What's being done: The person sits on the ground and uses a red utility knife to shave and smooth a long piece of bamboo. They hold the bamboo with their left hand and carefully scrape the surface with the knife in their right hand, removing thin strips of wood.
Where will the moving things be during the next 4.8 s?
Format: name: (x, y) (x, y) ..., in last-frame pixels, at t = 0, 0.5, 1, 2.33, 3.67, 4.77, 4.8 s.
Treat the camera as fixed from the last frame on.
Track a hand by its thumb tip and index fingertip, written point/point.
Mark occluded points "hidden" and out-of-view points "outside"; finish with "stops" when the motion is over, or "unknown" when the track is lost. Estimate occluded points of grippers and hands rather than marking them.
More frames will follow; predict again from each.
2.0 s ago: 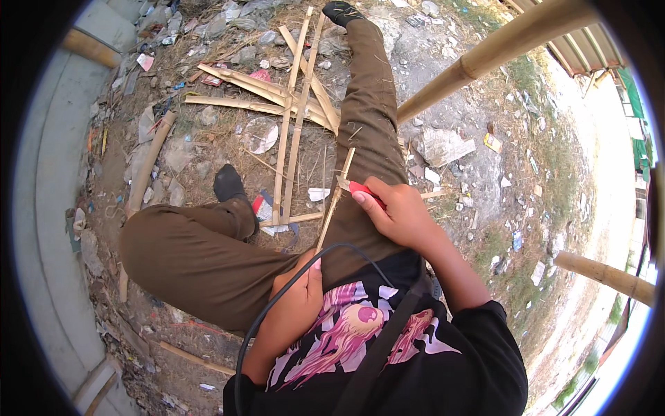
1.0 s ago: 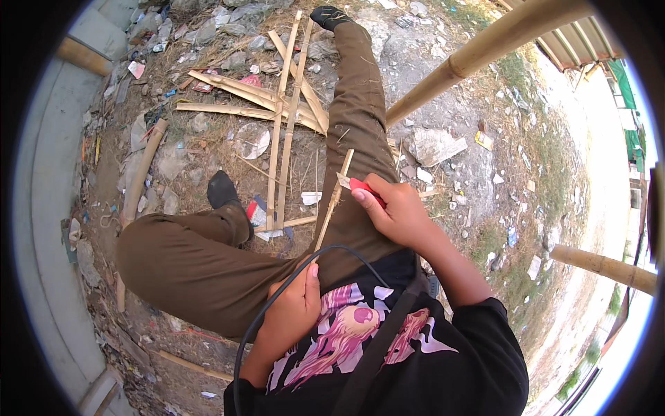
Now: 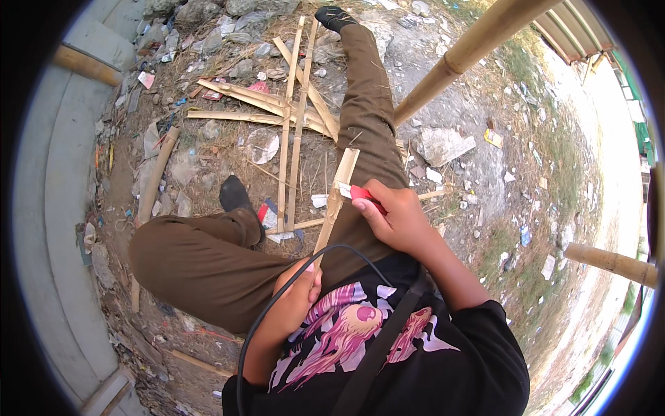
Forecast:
red utility knife: (363, 197) (365, 173) (371, 186) (368, 206) (408, 155) (371, 184) (369, 187)
left hand: (310, 261)/(317, 283) (311, 263)/(319, 286) (330, 271)/(333, 270) (326, 269)/(331, 266) (331, 271)/(332, 278) (308, 269)/(322, 267) (304, 269)/(320, 268)
right hand: (357, 204)/(370, 201) (358, 180)/(375, 178) (366, 194)/(375, 195) (362, 214)/(379, 212) (402, 160)/(413, 168) (368, 191)/(378, 190) (365, 196)/(375, 195)

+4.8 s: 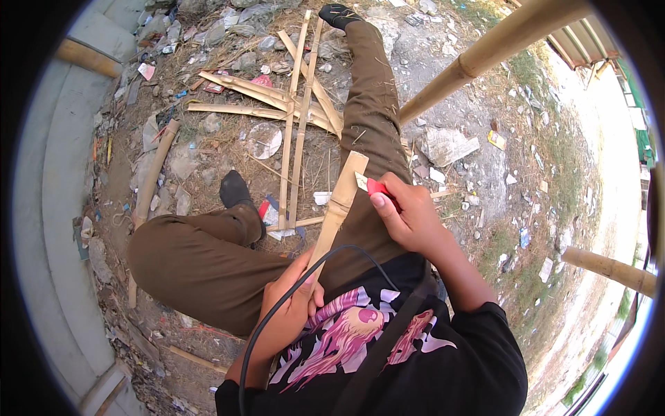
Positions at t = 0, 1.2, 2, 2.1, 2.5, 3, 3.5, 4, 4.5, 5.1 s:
red utility knife: (376, 188) (368, 204) (358, 211) (358, 216) (468, 116) (363, 209) (397, 208) (364, 238) (424, 172) (438, 175)
long bamboo strip: (325, 239) (331, 242) (327, 239) (325, 240) (333, 242) (326, 241) (342, 246) (335, 250) (343, 243) (341, 242)
left hand: (309, 271)/(324, 270) (321, 273)/(321, 294) (316, 273)/(320, 295) (317, 273)/(323, 291) (323, 283)/(321, 304) (318, 273)/(319, 293) (322, 283)/(324, 304) (316, 279)/(313, 309) (319, 282)/(319, 308) (330, 281)/(323, 296)
right hand: (372, 198)/(382, 197) (359, 215)/(375, 213) (358, 218)/(379, 212) (354, 228)/(376, 220) (436, 137)/(446, 150) (357, 222)/(385, 215) (389, 213)/(413, 217) (349, 255)/(383, 240) (423, 182)/(437, 190) (418, 188)/(433, 194)

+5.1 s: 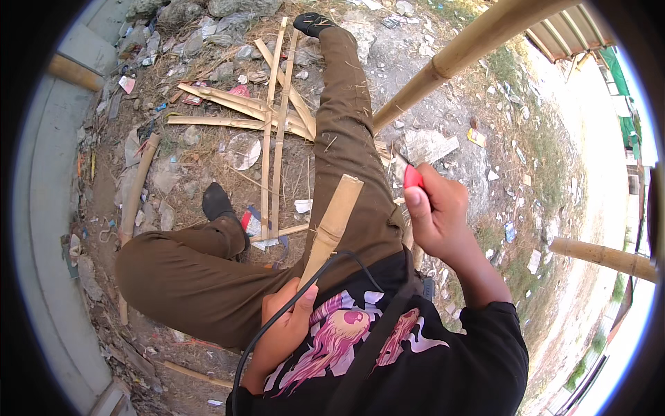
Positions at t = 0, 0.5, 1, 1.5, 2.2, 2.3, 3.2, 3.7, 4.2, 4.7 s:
red utility knife: (412, 179) (356, 238) (387, 214) (353, 237) (358, 233) (356, 230) (421, 165) (358, 213) (381, 216) (446, 120)
long bamboo strip: (321, 251) (318, 258) (324, 259) (315, 256) (316, 260) (315, 258) (321, 259) (315, 255) (319, 258) (335, 276)
left hand: (313, 290)/(308, 305) (312, 285)/(314, 297) (314, 288)/(314, 305) (309, 285)/(312, 297) (311, 286)/(312, 294) (310, 286)/(312, 293) (310, 295)/(311, 306) (308, 291)/(310, 300) (310, 291)/(311, 306) (317, 302)/(321, 313)
right hand: (392, 194)/(410, 198) (343, 253)/(376, 237) (376, 219)/(397, 213) (340, 251)/(367, 240) (346, 250)/(371, 235) (344, 247)/(372, 231) (411, 174)/(415, 188) (347, 226)/(374, 219) (376, 222)/(395, 221) (441, 140)/(437, 162)

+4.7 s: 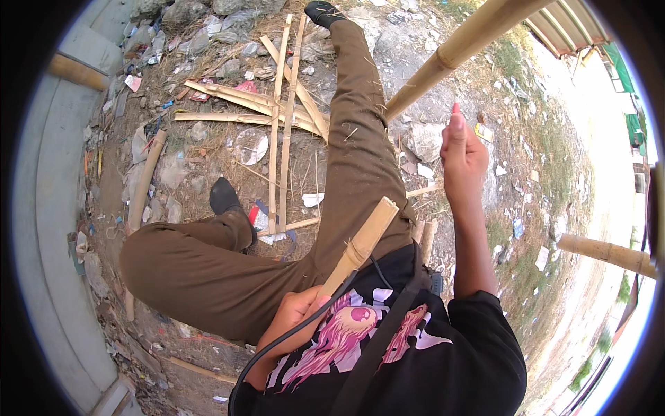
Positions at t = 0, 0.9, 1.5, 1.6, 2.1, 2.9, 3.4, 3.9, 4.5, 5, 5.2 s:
red utility knife: (456, 112) (354, 217) (348, 214) (349, 221) (341, 273) (337, 291) (346, 271) (339, 249) (336, 246) (335, 252) (336, 253)
long bamboo strip: (344, 268) (318, 238) (317, 236) (321, 242) (307, 287) (301, 309) (309, 288) (306, 277) stops
left hand: (325, 294)/(328, 306) (313, 277)/(305, 243) (313, 277)/(305, 244) (314, 281)/(308, 248) (293, 323)/(292, 297) (289, 340)/(289, 318) (297, 324)/(290, 296) (300, 311)/(293, 284) (301, 309)/(293, 282) (299, 308)/(302, 302) (299, 306)/(302, 306)
right hand: (452, 132)/(447, 155) (349, 232)/(376, 222) (338, 225)/(360, 227) (338, 229)/(352, 242) (333, 281)/(350, 283) (330, 304)/(340, 301) (339, 288)/(346, 265) (346, 245)/(347, 253) (335, 256)/(343, 264) (338, 253)/(344, 249) (334, 260)/(350, 251)

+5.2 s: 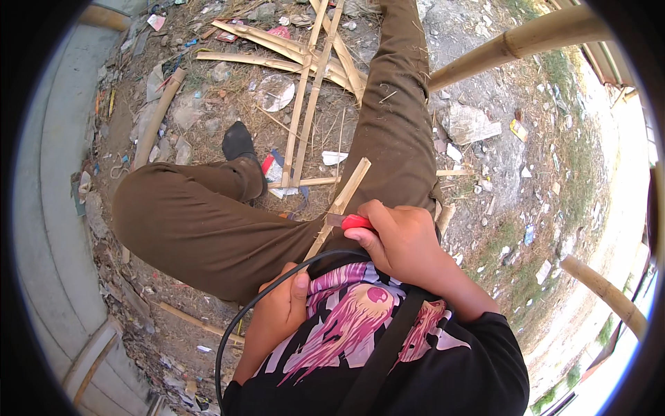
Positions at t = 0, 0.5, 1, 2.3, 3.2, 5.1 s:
red utility knife: (355, 223) (365, 206) (467, 123) (466, 140) (455, 158) (479, 133)
long bamboo strip: (318, 241) (320, 236) (312, 231) (330, 230) (330, 230) (300, 218)
left hand: (303, 274)/(306, 273) (307, 266)/(302, 279) (303, 271)/(303, 271) (306, 264)/(309, 277) (313, 268)/(307, 280) (268, 246)/(298, 273)
right hand: (352, 230)/(372, 223) (364, 215)/(383, 208) (446, 136)/(451, 147) (473, 155)/(466, 155) (453, 168)/(453, 165) (480, 138)/(459, 146)

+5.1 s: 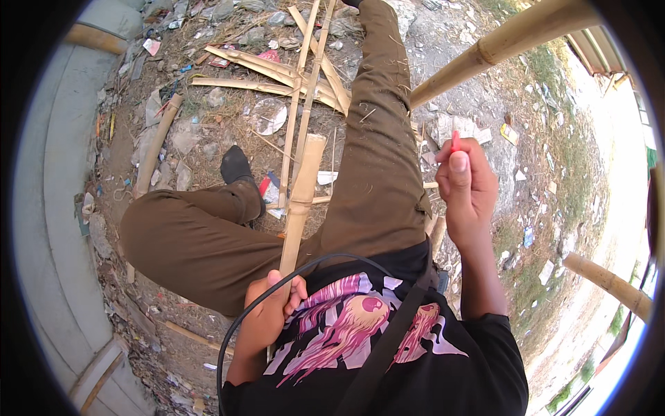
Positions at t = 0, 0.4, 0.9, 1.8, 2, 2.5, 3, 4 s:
red utility knife: (456, 146) (355, 175) (377, 188) (268, 133) (271, 118) (259, 125) (268, 128) (269, 135)
long bamboo strip: (293, 237) (58, 247) (121, 227) (224, 202) (235, 185) (241, 167) (247, 189) (248, 192)
right hand: (456, 150)/(439, 160) (359, 185)/(351, 192) (377, 203)/(364, 208) (243, 107)/(243, 119) (251, 96)/(249, 106) (241, 102)/(217, 117) (263, 137)/(278, 136) (257, 133)/(273, 136)

